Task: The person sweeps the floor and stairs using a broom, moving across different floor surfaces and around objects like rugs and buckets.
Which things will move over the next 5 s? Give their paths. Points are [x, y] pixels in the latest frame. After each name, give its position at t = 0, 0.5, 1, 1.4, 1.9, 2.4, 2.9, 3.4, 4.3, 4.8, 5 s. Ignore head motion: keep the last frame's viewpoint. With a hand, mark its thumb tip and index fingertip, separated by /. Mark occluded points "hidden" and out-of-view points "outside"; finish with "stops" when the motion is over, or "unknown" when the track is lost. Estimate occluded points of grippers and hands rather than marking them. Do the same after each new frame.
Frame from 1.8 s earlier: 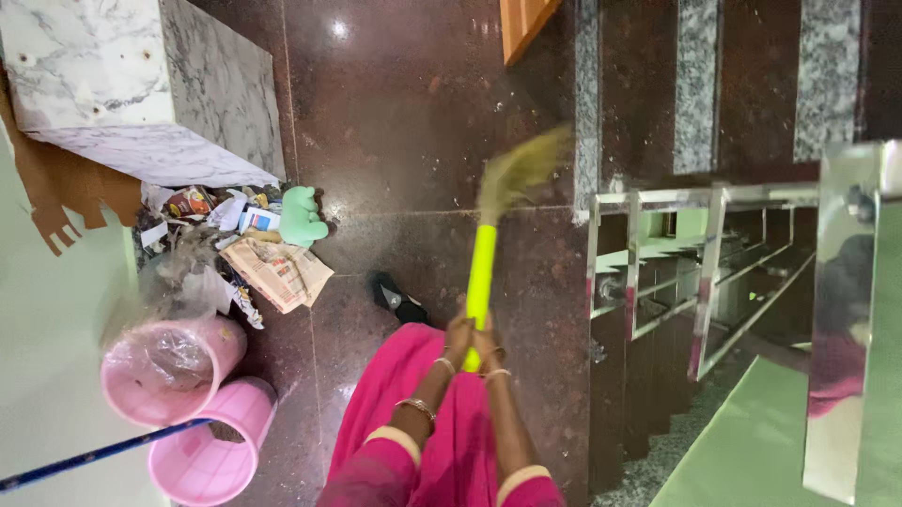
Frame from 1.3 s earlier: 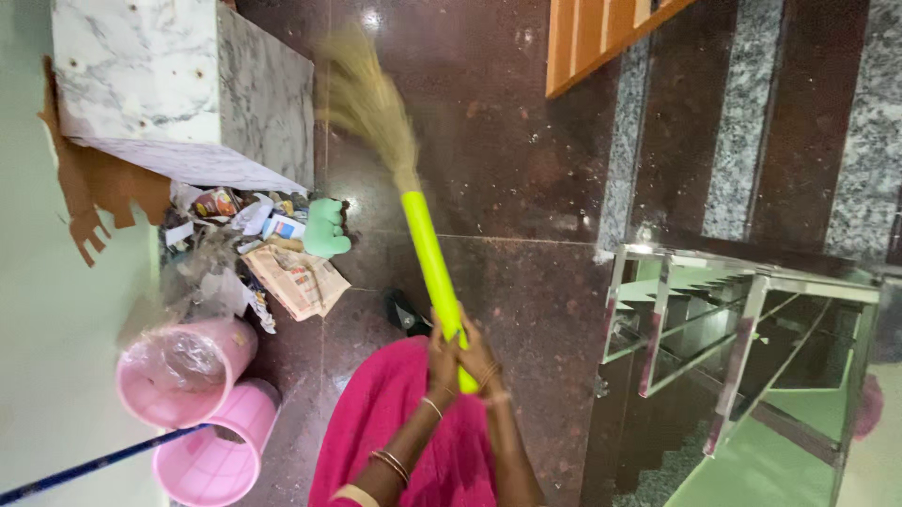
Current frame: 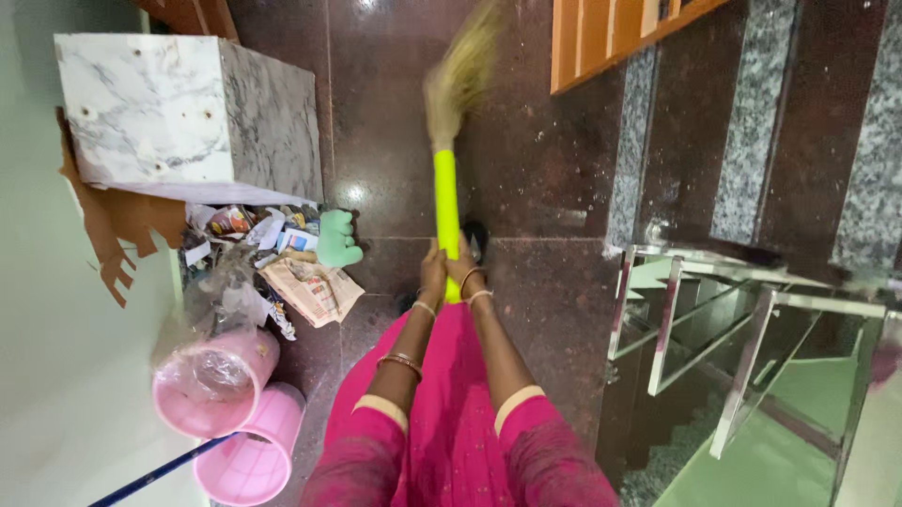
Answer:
grass broom with neon green handle: [444, 165] [505, 108] [525, 38] [473, 5] outside outside outside outside outside outside outside
left hand: [444, 247]/[441, 233] [511, 227]/[498, 207] [544, 169]/[527, 153] [493, 95]/[481, 90] [514, 82]/[496, 68] [483, 90]/[459, 77] [503, 55]/[495, 50] [471, 86]/[442, 82] outside outside outside
right hand: [441, 250]/[449, 223] [502, 233]/[519, 203] [536, 173]/[553, 143] [491, 100]/[497, 76] [509, 86]/[513, 56] [478, 92]/[472, 57] [494, 57]/[495, 37] [464, 92]/[452, 59] outside outside outside

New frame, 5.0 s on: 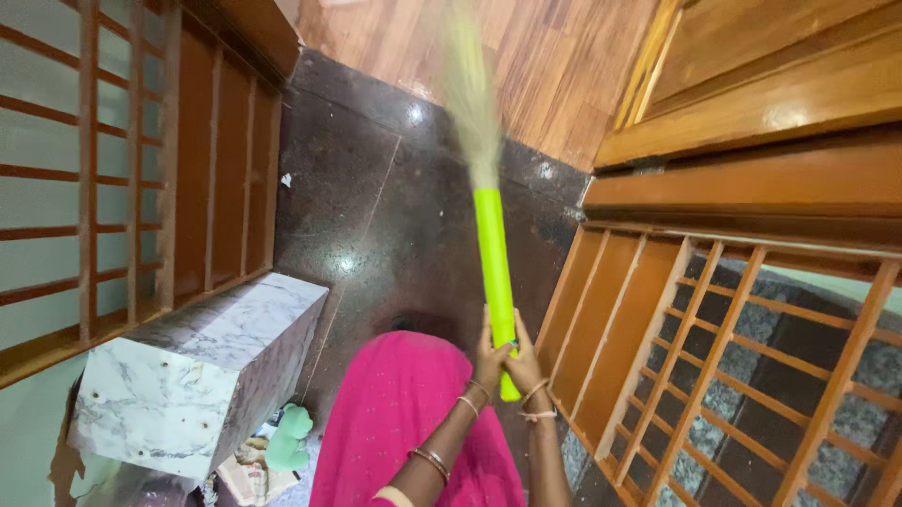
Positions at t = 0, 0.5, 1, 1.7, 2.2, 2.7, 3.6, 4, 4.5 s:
grass broom with neon green handle: [488, 207] [475, 194] [534, 122] outside [433, 9] [405, 103] [356, 277] [367, 344] [392, 424]
left hand: [510, 344]/[488, 307] [472, 276]/[459, 256] [545, 248]/[528, 223] [520, 83]/[504, 70] [472, 84]/[457, 79] [468, 164]/[453, 160] [426, 324]/[420, 309] [437, 366]/[454, 354] [444, 468]/[466, 457]
right hand: [497, 346]/[514, 305] [459, 281]/[472, 253] [531, 250]/[548, 218] [511, 81]/[516, 54] [466, 95]/[461, 84] [464, 175]/[457, 144] [433, 331]/[420, 294] [448, 380]/[423, 349] [462, 465]/[447, 431]

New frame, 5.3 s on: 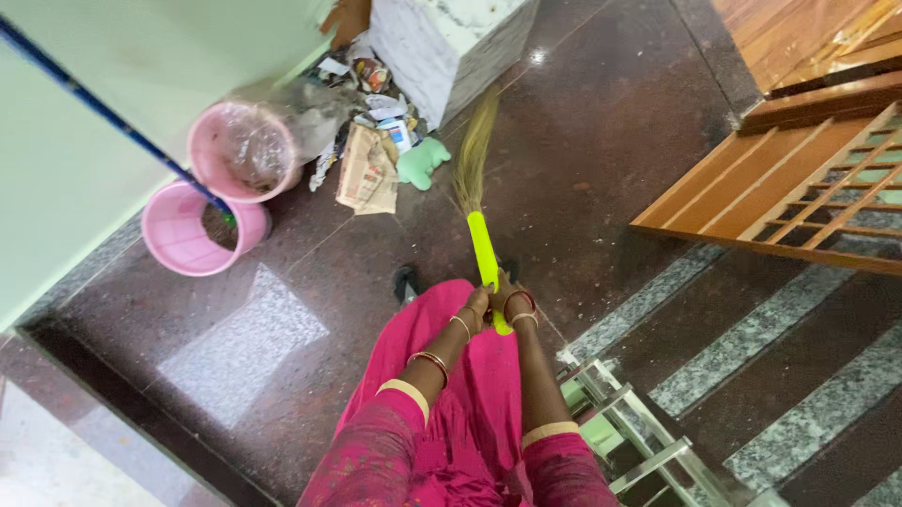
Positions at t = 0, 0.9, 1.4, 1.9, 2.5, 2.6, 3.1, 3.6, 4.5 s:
grass broom with neon green handle: [478, 224] [330, 340] [250, 378] [91, 466] [73, 487] [64, 485] [50, 473] [45, 472] outside
left hand: [497, 278]/[503, 286] [348, 385]/[353, 384] [281, 418]/[290, 414] outside/[147, 498] outside/[141, 498] outside/[130, 501] [101, 502]/[115, 487] [101, 498]/[110, 483] [64, 499]/[72, 490]
right hand: [485, 289]/[494, 271] [327, 397]/[327, 386] [254, 430]/[250, 438] outside outside outside outside/[93, 496] outside/[95, 484] [71, 500]/[65, 481]

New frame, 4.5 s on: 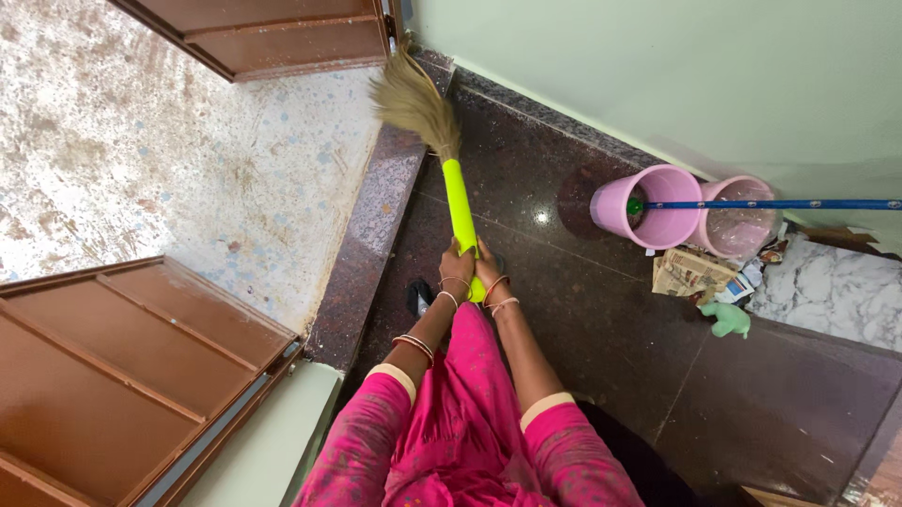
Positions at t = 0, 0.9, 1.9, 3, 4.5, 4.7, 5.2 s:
grass broom with neon green handle: [454, 175] [476, 185] [482, 210] [699, 342] [820, 384] [812, 426] [816, 412]
left hand: [471, 248]/[453, 237] [463, 263]/[458, 254] [479, 273]/[475, 268] [708, 394]/[700, 396] [768, 386]/[764, 378] [762, 405]/[768, 399] [789, 401]/[775, 395]
right hand: [466, 251]/[465, 231] [456, 260]/[464, 243] [473, 280]/[473, 263] [692, 399]/[691, 384] [776, 378]/[770, 380] [769, 395]/[765, 402] [790, 389]/[789, 393]

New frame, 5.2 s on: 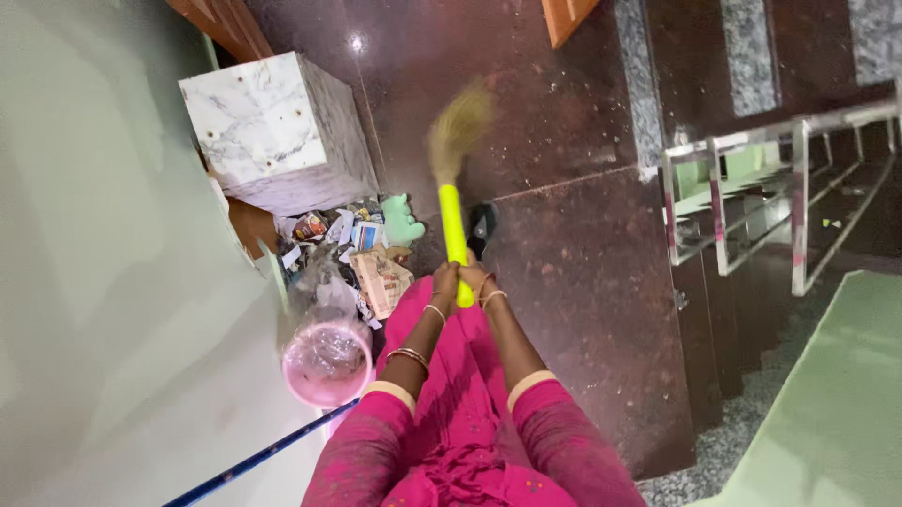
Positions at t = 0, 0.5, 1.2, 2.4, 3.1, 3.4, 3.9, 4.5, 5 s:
grass broom with neon green handle: [448, 197] [493, 99] [428, 89] outside outside outside outside outside outside
left hand: [459, 254]/[461, 259] [539, 201]/[519, 180] [483, 129]/[473, 127] outside outside outside outside outside outside
right hand: [446, 257]/[448, 240] [530, 204]/[534, 169] [483, 138]/[472, 124] outside outside outside outside outside outside

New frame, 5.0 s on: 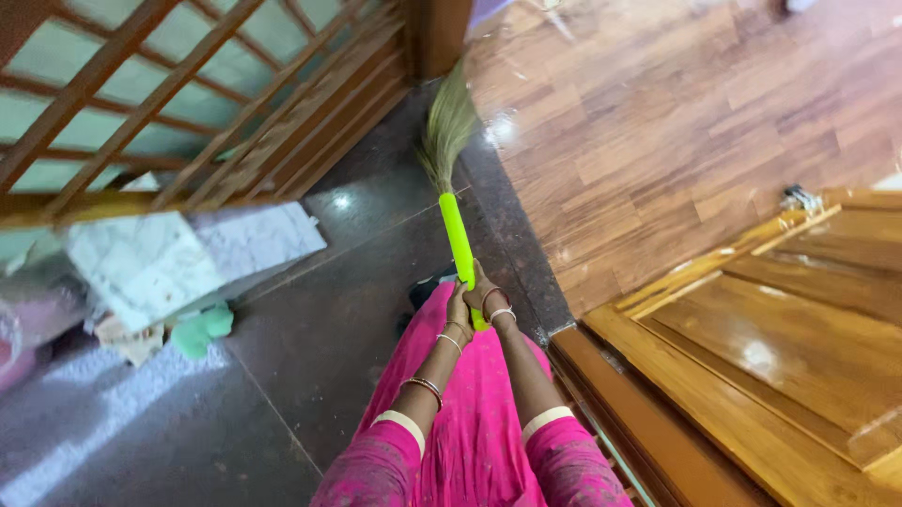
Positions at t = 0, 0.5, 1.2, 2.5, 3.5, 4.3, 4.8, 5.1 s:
grass broom with neon green handle: [450, 207] [389, 265] [361, 337] [615, 134] [681, 82] [657, 104] outside [593, 53]
left hand: [466, 280]/[468, 265] [419, 319]/[434, 311] [433, 381]/[434, 369] [624, 201]/[600, 192] [681, 210]/[656, 192] [712, 213]/[674, 197] [650, 71]/[636, 55] [633, 112]/[628, 102]
right hand: [459, 286]/[473, 251] [431, 331]/[432, 298] [434, 392]/[421, 362] [614, 213]/[611, 196] [681, 203]/[696, 172] [701, 211]/[701, 180] [636, 86]/[637, 65] [629, 128]/[626, 106]

